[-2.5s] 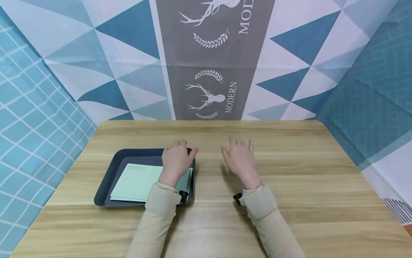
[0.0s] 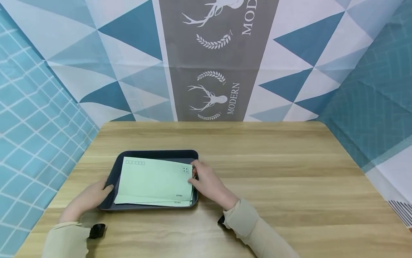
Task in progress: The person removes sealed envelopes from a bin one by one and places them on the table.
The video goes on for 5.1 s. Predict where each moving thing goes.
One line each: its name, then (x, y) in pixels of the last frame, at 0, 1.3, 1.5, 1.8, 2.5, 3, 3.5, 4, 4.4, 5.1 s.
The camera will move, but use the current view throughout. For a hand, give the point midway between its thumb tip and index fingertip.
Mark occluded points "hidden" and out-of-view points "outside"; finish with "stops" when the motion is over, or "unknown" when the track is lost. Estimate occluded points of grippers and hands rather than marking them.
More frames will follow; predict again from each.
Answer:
light green envelope: (156, 179) (175, 162) (176, 161) (175, 159) (176, 140) (172, 135) (172, 132) (173, 135) (173, 138) (170, 142)
right hand: (184, 177) (199, 157) (201, 155) (203, 155) (202, 140) (198, 134) (197, 135) (195, 135) (194, 136) (193, 140)

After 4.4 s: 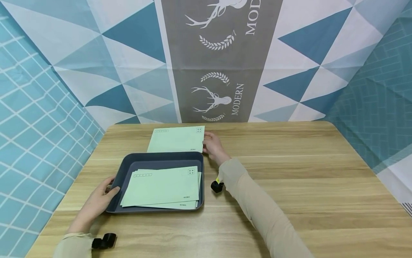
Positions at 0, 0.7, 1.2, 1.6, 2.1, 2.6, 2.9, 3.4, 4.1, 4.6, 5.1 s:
right hand: (199, 138) (198, 142) (196, 143) (197, 146) (197, 148) (197, 149) (197, 149) (197, 149) (195, 143) (184, 167) (183, 178)

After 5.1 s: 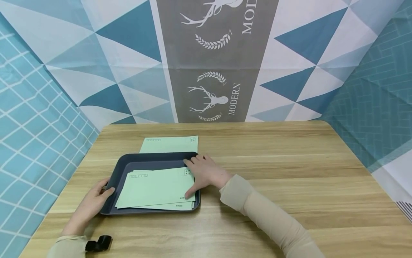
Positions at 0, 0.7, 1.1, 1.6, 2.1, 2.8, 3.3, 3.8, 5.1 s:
light green envelope: (158, 186) (159, 185) (159, 185) (158, 186) (156, 184) (155, 181) (160, 176) (166, 170) (198, 140)
right hand: (180, 179) (183, 178) (183, 178) (182, 177) (180, 172) (184, 163) (187, 159) (195, 152) (226, 142)

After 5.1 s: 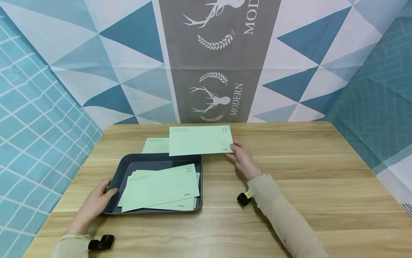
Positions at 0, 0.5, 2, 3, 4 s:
light green envelope: (200, 140) (215, 131) (229, 131) stops
right hand: (228, 143) (240, 135) (253, 131) (250, 136) (251, 135)

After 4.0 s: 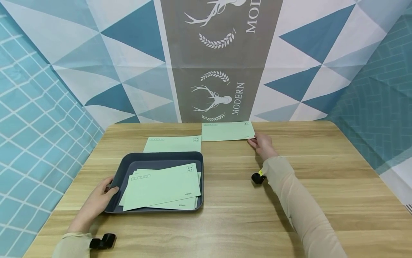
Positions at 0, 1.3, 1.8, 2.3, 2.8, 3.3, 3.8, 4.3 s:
right hand: (253, 135) (251, 133) (236, 132) (204, 146) (191, 165) (189, 171) (189, 175) (191, 176)

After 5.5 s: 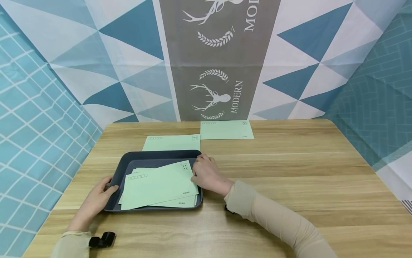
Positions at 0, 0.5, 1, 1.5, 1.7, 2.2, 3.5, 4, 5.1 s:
light green envelope: (158, 184) (156, 181) (158, 178) (159, 172) (164, 164) (173, 153) (234, 134) (234, 142) (234, 146)
right hand: (191, 180) (189, 174) (189, 168) (191, 164) (193, 159) (204, 147) (263, 127) (262, 136) (260, 145)

